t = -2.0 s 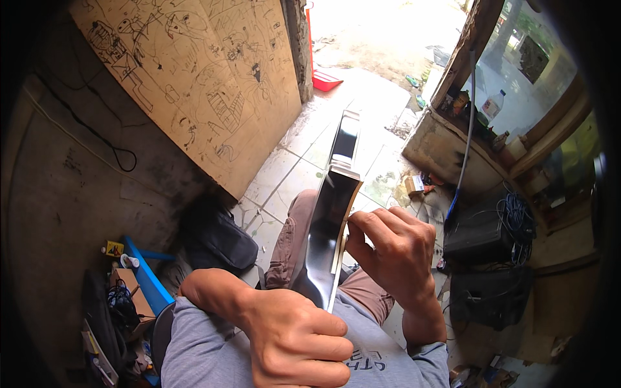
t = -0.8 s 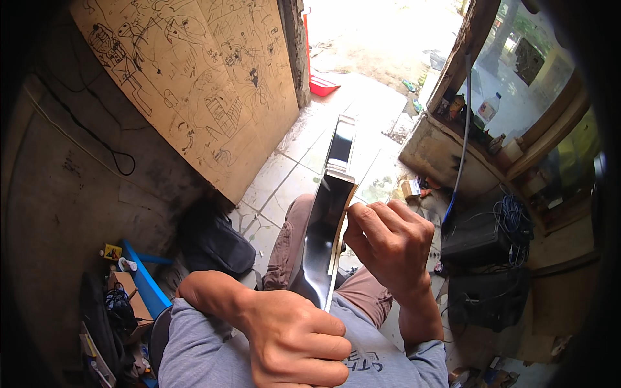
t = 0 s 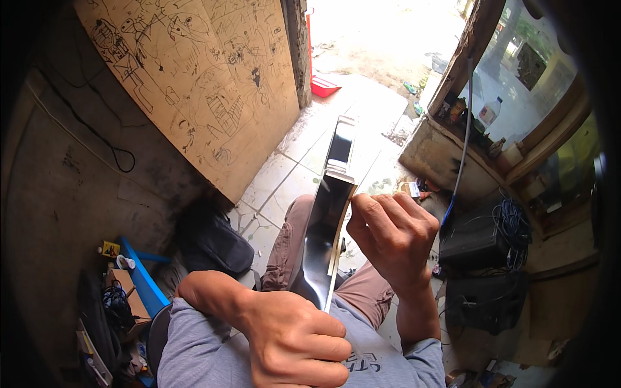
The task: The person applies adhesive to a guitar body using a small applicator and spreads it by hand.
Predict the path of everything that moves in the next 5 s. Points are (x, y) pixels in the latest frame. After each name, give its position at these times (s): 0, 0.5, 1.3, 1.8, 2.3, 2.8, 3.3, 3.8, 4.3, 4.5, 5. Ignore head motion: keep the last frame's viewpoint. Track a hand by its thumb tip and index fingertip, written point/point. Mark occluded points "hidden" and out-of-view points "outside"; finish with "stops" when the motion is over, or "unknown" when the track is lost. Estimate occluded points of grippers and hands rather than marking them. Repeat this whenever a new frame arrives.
black guitar with white binding: (324, 229) (318, 225) (353, 241) (345, 244) (347, 242) (391, 241) (397, 237) (330, 243) (357, 273) (366, 279) (380, 258)
small flat metal applicator: hidden hidden (361, 223) (355, 221) (365, 211) (380, 203) (448, 177) (421, 197) (422, 220) (417, 237) (434, 249)
left hand: (331, 387)/(298, 375) (316, 380)/(282, 367) (320, 365)/(284, 311) (314, 363)/(283, 312) (323, 372)/(283, 324) (394, 277)/(358, 217) (519, 140)/(495, 104) (463, 337)/(458, 328) outside outside/(419, 383) (454, 333)/(455, 323)
right hand: (363, 209)/(363, 204) (396, 177)/(399, 166) (366, 231)/(340, 192) (359, 228)/(330, 197) (375, 220)/(352, 204) (376, 205)/(363, 195) (451, 176)/(442, 165) (423, 186)/(415, 176) (422, 208)/(415, 197) (419, 223)/(413, 214) (437, 239)/(433, 233)

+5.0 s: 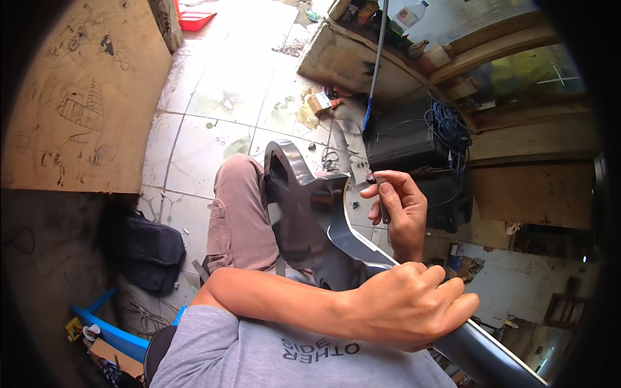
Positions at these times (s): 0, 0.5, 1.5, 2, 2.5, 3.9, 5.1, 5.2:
black guitar with white binding: (322, 238) (331, 222) (328, 234) stops
small flat metal applicator: (382, 196) (371, 193) (348, 175) (348, 163) stops
left hand: (437, 311)/(436, 305) (439, 301)/(459, 281) (324, 173)/(330, 165) (325, 170)/(326, 163) stops
right hand: (384, 183)/(376, 174) (373, 193)/(367, 186) (351, 184)/(350, 172) (354, 173)/(353, 160) stops

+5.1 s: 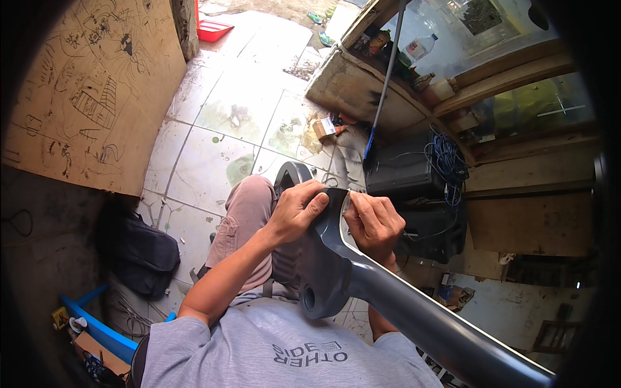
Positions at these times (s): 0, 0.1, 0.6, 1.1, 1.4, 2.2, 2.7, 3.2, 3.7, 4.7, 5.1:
small flat metal applicator: (349, 195) (349, 195) (349, 193) (348, 193) (347, 195) (346, 197) (346, 196) (345, 202) (345, 199) (341, 210) (341, 215)
right hand: (352, 202)/(354, 192) (352, 202)/(353, 192) (353, 201)/(354, 190) (352, 200)/(354, 189) (351, 202)/(352, 191) (350, 204)/(350, 194) (349, 204)/(350, 193) (348, 211)/(348, 201) (350, 208)/(349, 196) (347, 216)/(346, 209) (348, 221)/(345, 215)

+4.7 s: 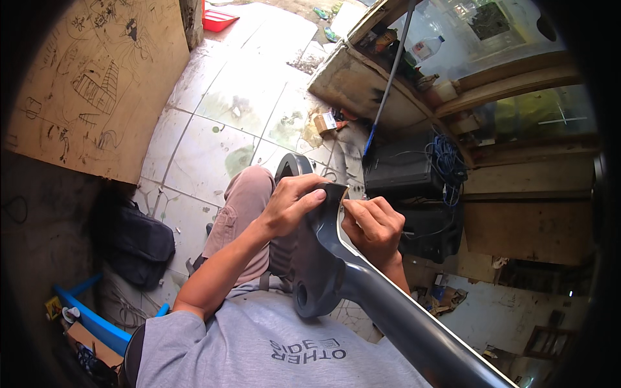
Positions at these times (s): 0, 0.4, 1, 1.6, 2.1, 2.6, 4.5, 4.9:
small flat metal applicator: (343, 203) (343, 208) (342, 216) (342, 225) (341, 220) (342, 208) (348, 195) (348, 195)
right hand: (348, 209)/(348, 202) (349, 214)/(347, 208) (347, 220)/(346, 217) (346, 227)/(346, 223) (345, 224)/(345, 220) (347, 213)/(347, 209) (353, 202)/(352, 195) (352, 202)/(352, 193)

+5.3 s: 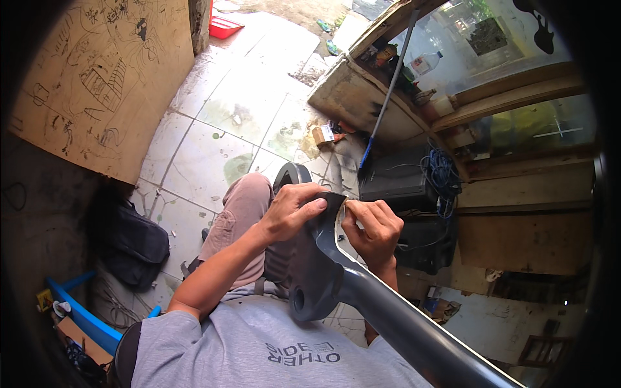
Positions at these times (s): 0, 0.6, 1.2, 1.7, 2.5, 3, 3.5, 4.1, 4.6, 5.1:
small flat metal applicator: (345, 204) (346, 204) (349, 202) (381, 199) (365, 222) (364, 223) (348, 201) (345, 205) stops
left hand: (322, 206)/(330, 196) (323, 205)/(327, 197) (323, 205)/(327, 197) (339, 212)/(335, 190) (334, 175)/(332, 187) (331, 178)/(333, 190) (329, 184)/(331, 189) stops
right hand: (351, 210)/(350, 202) (351, 209)/(351, 200) (354, 206)/(354, 199) (382, 201)/(382, 196) (355, 217)/(352, 211) (358, 217)/(356, 210) (352, 210)/(352, 197) (348, 215)/(349, 203) stops

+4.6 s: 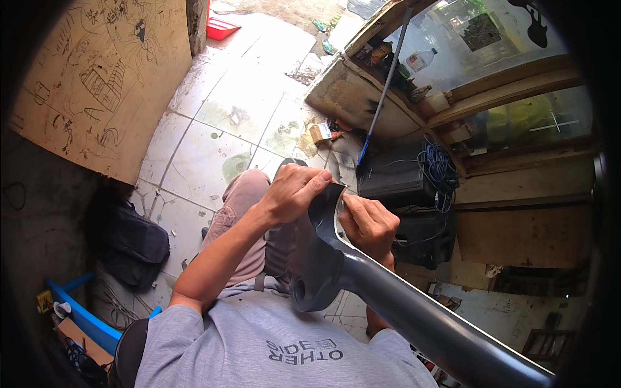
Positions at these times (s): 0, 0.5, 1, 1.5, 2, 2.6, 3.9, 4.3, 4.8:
small flat metal applicator: (343, 197) (342, 200) (341, 203) (341, 210) (339, 219) (338, 228) (338, 243) (338, 246) (335, 230)
right hand: (347, 205)/(346, 194) (346, 209)/(345, 197) (347, 212)/(345, 202) (347, 217)/(344, 210) (345, 224)/(342, 219) (344, 232)/(342, 226) (342, 246)/(340, 238) (342, 247)/(340, 241) (341, 234)/(338, 227)

